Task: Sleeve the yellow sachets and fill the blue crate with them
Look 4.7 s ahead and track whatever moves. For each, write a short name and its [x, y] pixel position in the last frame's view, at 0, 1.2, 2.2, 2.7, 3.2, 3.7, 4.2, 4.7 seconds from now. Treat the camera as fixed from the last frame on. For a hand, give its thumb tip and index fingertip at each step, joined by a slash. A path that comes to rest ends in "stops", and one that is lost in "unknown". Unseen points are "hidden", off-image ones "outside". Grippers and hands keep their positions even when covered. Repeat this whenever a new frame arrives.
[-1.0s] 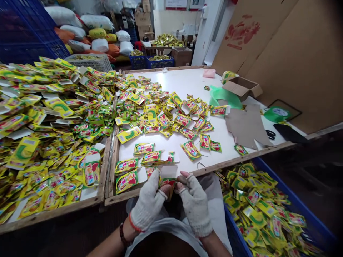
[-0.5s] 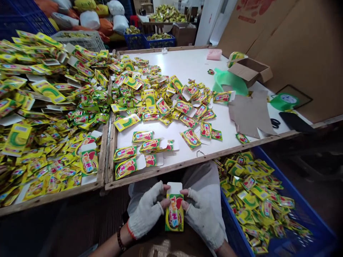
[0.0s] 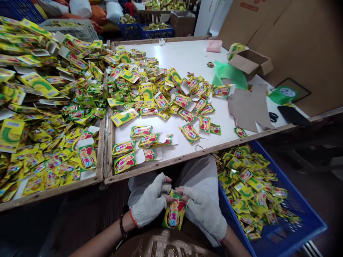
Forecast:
yellow-green sachet sleeve: [150, 140] [151, 138] [173, 207] [176, 209] [174, 212] hidden hidden hidden
yellow-green sachet sleeve: [166, 141] [166, 141] [166, 141] [166, 141] [166, 141] [165, 140] [179, 162] [175, 205]
left hand: [173, 199]/[172, 184] [150, 140]/[156, 133] [172, 196]/[173, 191] [173, 204]/[175, 190] [173, 200]/[172, 199] [163, 138]/[168, 132] [174, 155]/[171, 146] [174, 197]/[173, 193]
right hand: [182, 195]/[175, 190] [241, 179]/[236, 171] [183, 189]/[179, 184] [180, 192]/[174, 193] [179, 203]/[170, 195] [231, 177]/[226, 168] [186, 160]/[189, 152] [184, 193]/[182, 184]

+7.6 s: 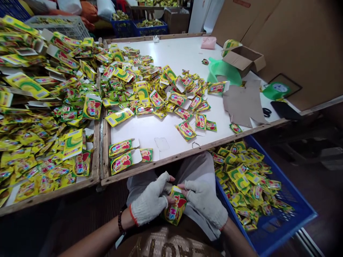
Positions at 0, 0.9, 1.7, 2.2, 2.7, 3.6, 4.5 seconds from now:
yellow-green sachet sleeve: [175, 206] [179, 178] [178, 185] [180, 189] hidden hidden hidden
yellow-green sachet sleeve: [122, 162] [122, 162] [122, 162] [122, 162] [124, 157] [173, 174] [176, 208]
left hand: [171, 201]/[174, 184] [177, 177]/[178, 162] [181, 177]/[185, 167] [184, 168]/[190, 170] [126, 161]/[135, 150] [170, 172]/[166, 158] [174, 208]/[174, 186]
right hand: [182, 190]/[175, 188] [188, 189]/[184, 180] [191, 186]/[181, 182] [178, 200]/[181, 171] [221, 174]/[219, 159] [181, 164]/[181, 157] [181, 191]/[177, 193]

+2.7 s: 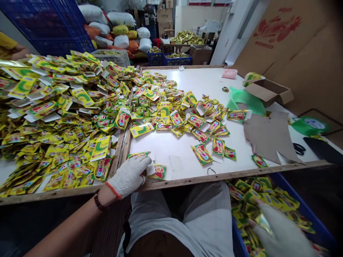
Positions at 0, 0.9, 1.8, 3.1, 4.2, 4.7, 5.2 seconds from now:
yellow-green sachet sleeve: [140, 169] [187, 200] [185, 244] hidden hidden hidden hidden
yellow-green sachet sleeve: [159, 171] [159, 171] [159, 171] [174, 187] [184, 242] [189, 244] hidden
yellow-green sachet sleeve: [138, 156] [138, 156] [138, 156] [138, 156] [138, 156] [138, 156] [152, 155]
left hand: [141, 173]/[151, 164] [184, 197]/[180, 180] [183, 244]/[185, 215] [172, 180]/[170, 164] [181, 243]/[185, 211] [177, 214]/[179, 206] [152, 158]/[151, 151]
right hand: [242, 216]/[240, 196] [196, 191]/[196, 182] [192, 223]/[188, 225] [189, 192]/[192, 182] [191, 223]/[188, 226] [202, 233]/[191, 225] [205, 204]/[199, 194]

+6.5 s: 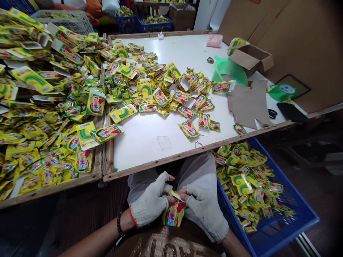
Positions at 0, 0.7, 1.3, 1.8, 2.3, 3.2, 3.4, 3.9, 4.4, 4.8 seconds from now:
yellow-green sachet sleeve: [108, 133] [108, 133] [108, 133] [134, 137] [171, 163] [174, 204] [176, 204] [174, 209] hidden hidden
yellow-green sachet sleeve: [87, 135] [87, 135] [87, 135] [87, 135] [87, 135] [87, 135] [87, 135] [87, 135] [89, 126] [151, 158]
left hand: [171, 200]/[174, 182] [171, 202]/[176, 187] [170, 195]/[171, 197] [134, 142]/[129, 127] [168, 163]/[162, 149] [171, 196]/[171, 182] [173, 200]/[174, 186] [172, 194]/[173, 193] [105, 134]/[103, 126] [136, 156]/[146, 151]
right hand: [183, 194]/[178, 196] [181, 195]/[173, 196] [178, 202]/[172, 193] [214, 175]/[211, 164] [176, 160]/[175, 149] [181, 186]/[175, 189] [180, 188]/[176, 191] [182, 200]/[174, 195] unknown

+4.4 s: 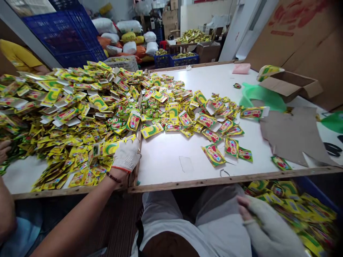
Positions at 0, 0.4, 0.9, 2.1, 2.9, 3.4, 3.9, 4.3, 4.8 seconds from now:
yellow-green sachet sleeve: [129, 141] [178, 180] [197, 212] [196, 245] [197, 245] [203, 239] hidden hidden hidden
yellow-green sachet sleeve: hidden hidden hidden hidden hidden [105, 155] [92, 154] [163, 186] [190, 236]
left hand: [137, 148]/[136, 141] [162, 174]/[171, 171] [190, 207]/[187, 193] [192, 231]/[195, 218] [192, 233]/[197, 220] [186, 205]/[186, 206] [99, 158]/[107, 150] [166, 182]/[168, 177] [194, 227]/[188, 201]

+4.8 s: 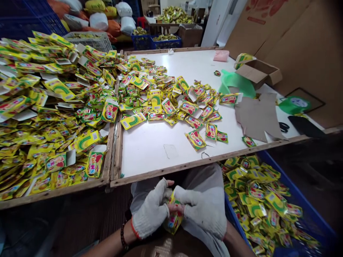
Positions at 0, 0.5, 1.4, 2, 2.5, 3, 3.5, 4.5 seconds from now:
yellow-green sachet sleeve: [174, 214] [169, 215] [171, 218] [168, 221] [168, 222] hidden hidden hidden
yellow-green sachet sleeve: hidden hidden hidden [85, 128] [85, 128] [85, 128] [72, 119] [171, 215]
left hand: [178, 206]/[172, 184] [169, 205]/[169, 198] [172, 207]/[170, 192] [167, 215]/[169, 198] [166, 216]/[169, 203] [137, 159]/[142, 152] [84, 124]/[85, 121] [171, 204]/[169, 203]
right hand: [178, 207]/[174, 208] [177, 203]/[175, 199] [177, 200]/[172, 195] [170, 209]/[165, 205] [174, 215]/[163, 208] unknown

